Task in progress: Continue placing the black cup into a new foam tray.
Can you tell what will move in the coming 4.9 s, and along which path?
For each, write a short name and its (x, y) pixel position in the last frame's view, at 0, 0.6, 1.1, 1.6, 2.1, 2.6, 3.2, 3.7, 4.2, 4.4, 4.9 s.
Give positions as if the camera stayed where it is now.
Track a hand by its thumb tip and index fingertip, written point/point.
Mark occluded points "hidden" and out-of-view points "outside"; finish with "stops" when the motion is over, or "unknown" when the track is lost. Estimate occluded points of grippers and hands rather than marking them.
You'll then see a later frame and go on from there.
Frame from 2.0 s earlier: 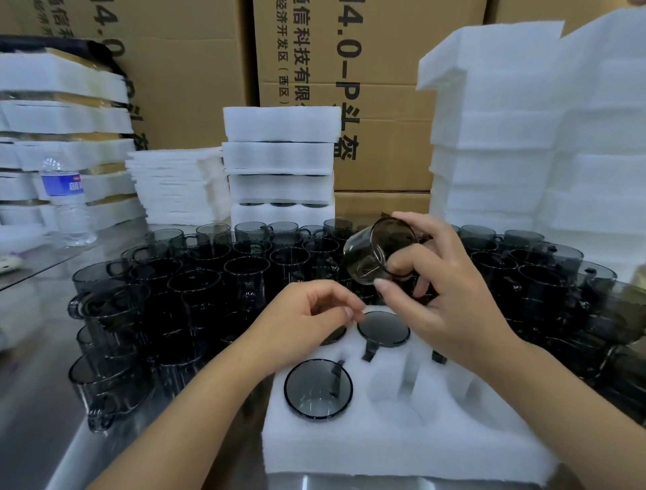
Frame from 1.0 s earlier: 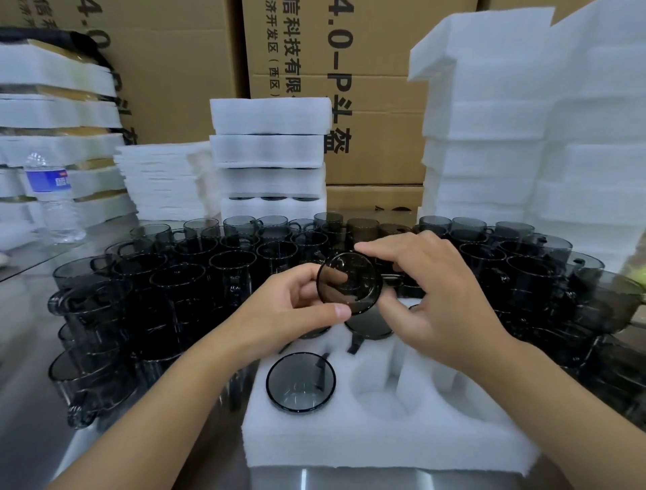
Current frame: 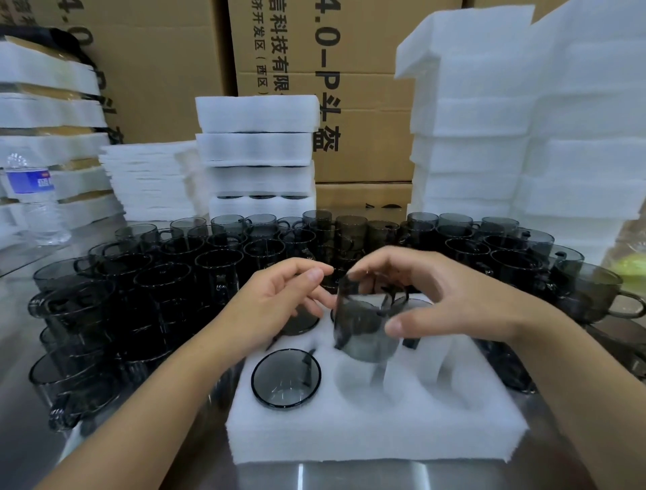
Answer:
smoky black glass cup: (366, 319) (370, 363) (365, 366) (370, 374) stops
smoky black glass cup: (467, 254) (467, 254) (467, 254) (467, 254) (467, 254) hidden hidden (428, 241) (337, 276) (333, 277) (325, 281)
left hand: (317, 269)/(335, 270) (324, 279)/(339, 281) (326, 281)/(344, 286) (329, 284)/(342, 285) (337, 282)/(344, 287) (327, 290)/(338, 292) (328, 294)/(339, 292) (328, 296)/(340, 294) (341, 312)/(343, 254) (342, 318)/(339, 256) (342, 319)/(331, 258)
right hand: (381, 332)/(343, 284) (388, 390)/(331, 330) (385, 401)/(342, 340) (390, 413)/(343, 354) (384, 404)/(341, 353) (417, 240)/(421, 232) (454, 267)/(450, 232) (433, 251)/(422, 208) (347, 308)/(315, 259) (348, 308)/(320, 267) (337, 314)/(329, 241)

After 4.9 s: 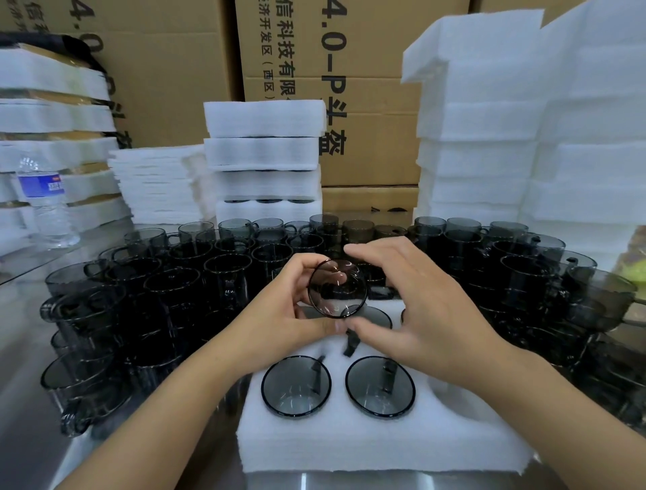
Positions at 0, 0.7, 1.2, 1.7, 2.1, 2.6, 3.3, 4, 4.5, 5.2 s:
smoky black glass cup: (337, 289) (361, 293) (467, 364) (483, 375) (477, 374) (471, 370) (470, 374) (468, 378) (465, 381) (464, 383)
left hand: (352, 326)/(340, 264) (357, 336)/(350, 276) (347, 314)/(356, 298) (345, 314)/(357, 300) (349, 314)/(358, 299) (352, 318)/(359, 299) (350, 316)/(356, 305) stops
right hand: (347, 322)/(339, 247) (345, 329)/(343, 257) (504, 385)/(423, 323) (484, 430)/(376, 349) (517, 403)/(417, 336) (508, 404)/(411, 338) (502, 424)/(410, 355) (502, 421)/(408, 356) (455, 400)/(427, 365) (486, 432)/(419, 377)

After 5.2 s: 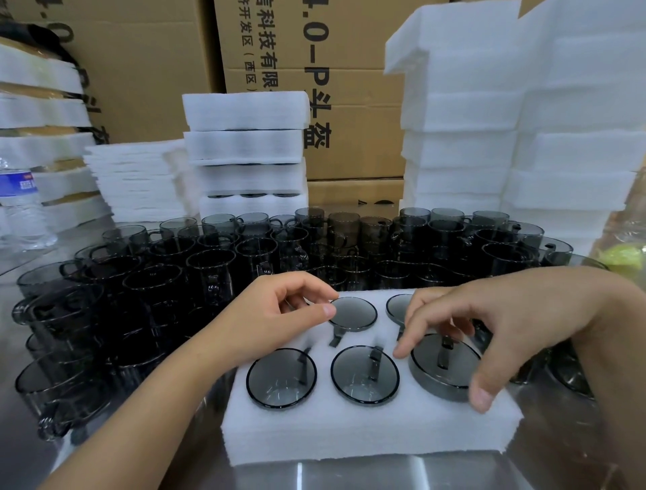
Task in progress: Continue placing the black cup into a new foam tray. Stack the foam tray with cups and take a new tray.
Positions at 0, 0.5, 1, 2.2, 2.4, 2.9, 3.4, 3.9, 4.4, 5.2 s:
smoky black glass cup: (364, 375) (364, 375) (364, 375) (364, 375) (364, 375) (364, 375) (364, 375) (351, 145) hidden hidden
smoky black glass cup: (445, 367) (450, 389) (450, 389) (450, 389) (450, 389) (450, 389) (450, 389) (437, 140) hidden hidden
white foam tray with cups: (368, 385) (368, 385) (368, 385) (368, 385) (368, 385) (368, 385) (364, 380) (348, 170) (273, 48) (247, 73)
left hand: (334, 309)/(342, 298) (330, 307)/(340, 301) (332, 308)/(343, 298) (340, 316)/(342, 276) (341, 315)/(341, 277) (345, 308)/(353, 292) outside/(326, 413) (273, 202)/(316, 131) (235, 43)/(236, 24) (183, 75)/(190, 40)
right hand: (466, 412)/(403, 363) (349, 303)/(331, 263) (342, 313)/(326, 286) (351, 312)/(339, 282) (350, 312)/(340, 283) (350, 309)/(332, 288) (450, 445)/(420, 385) (459, 213)/(443, 161) (327, 38)/(316, 12) (314, 77)/(292, 49)

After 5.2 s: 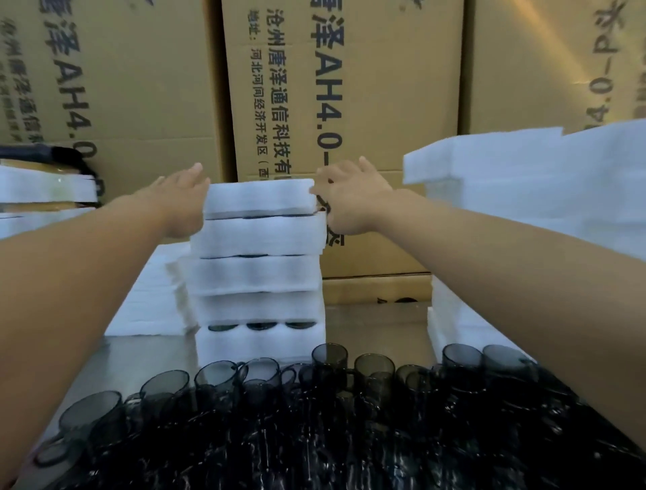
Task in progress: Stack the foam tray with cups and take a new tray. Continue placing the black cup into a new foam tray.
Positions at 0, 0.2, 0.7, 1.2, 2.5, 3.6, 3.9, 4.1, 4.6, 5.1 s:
white foam tray: (482, 156) (500, 153) (440, 134) (421, 372) hidden hidden hidden hidden hidden hidden
smoky black glass cup: hidden hidden hidden hidden hidden (326, 438) (336, 438) (365, 440) (421, 467) outside
left hand: (191, 206)/(202, 169) (227, 229)/(256, 221) (298, 297)/(320, 269) (281, 350)/(268, 378) outside outside outside outside outside/(425, 487) outside/(391, 434)
right hand: (334, 206)/(309, 177) (431, 153)/(434, 110) (451, 145)/(455, 135) outside/(629, 414) outside/(373, 476) (336, 447)/(327, 436) (354, 438)/(345, 433) (372, 441)/(376, 455) (417, 482)/(452, 435) outside/(423, 471)

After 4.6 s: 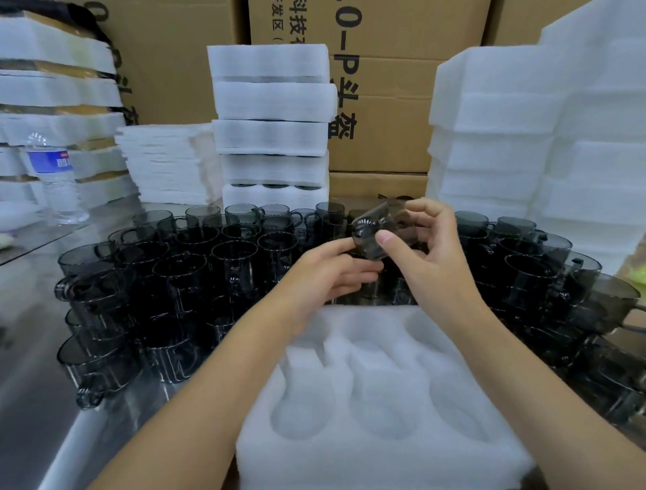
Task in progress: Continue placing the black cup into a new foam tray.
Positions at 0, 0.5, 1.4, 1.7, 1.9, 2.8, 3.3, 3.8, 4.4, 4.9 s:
smoky black glass cup: (382, 229) (369, 246) (347, 257) (318, 292) (312, 301) (305, 311) (302, 316) (304, 320) (304, 322) (304, 326)
left hand: (364, 265)/(383, 246) (368, 243)/(366, 223) (349, 236)/(351, 239) (346, 289)/(348, 253) (325, 311)/(339, 269) (318, 320)/(340, 284) (302, 338)/(334, 295) (315, 346)/(331, 297) (316, 334)/(329, 294) (318, 341)/(330, 303)
right hand: (377, 234)/(404, 204) (357, 273)/(378, 203) (362, 256)/(360, 232) (342, 285)/(333, 285) (331, 301)/(325, 297) (335, 303)/(323, 292) (328, 305)/(315, 294) (321, 325)/(314, 305) (325, 311)/(318, 299) (322, 326)/(314, 316)

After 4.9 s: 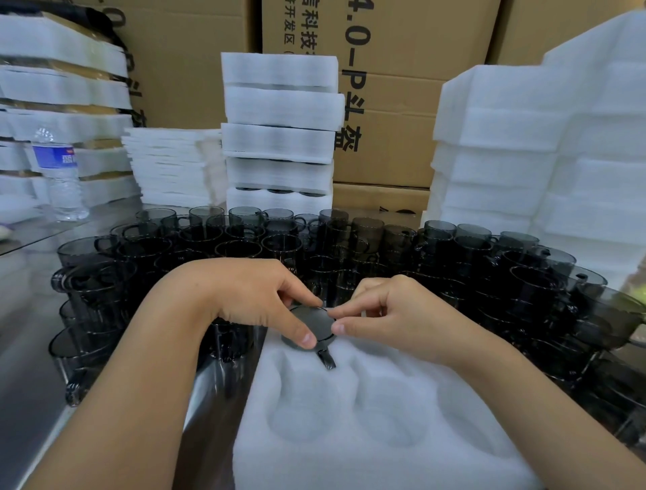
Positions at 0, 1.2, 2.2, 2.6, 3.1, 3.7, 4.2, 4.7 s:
smoky black glass cup: (534, 290) (534, 290) (515, 270) (372, 233) (378, 241) (385, 252) (386, 316) (380, 324)
left hand: (322, 344)/(334, 307) (322, 345)/(335, 308) (384, 276)/(406, 269) (386, 241)/(393, 242) (371, 231)/(375, 240) (366, 224)/(380, 248) (365, 257)/(377, 253) (366, 280)/(387, 269)
right hand: (327, 328)/(319, 317) (333, 309)/(327, 304) (516, 272)/(493, 245) (382, 266)/(363, 225) (369, 279)/(377, 210) (353, 282)/(375, 223) (366, 307)/(356, 286) (366, 335)/(352, 292)

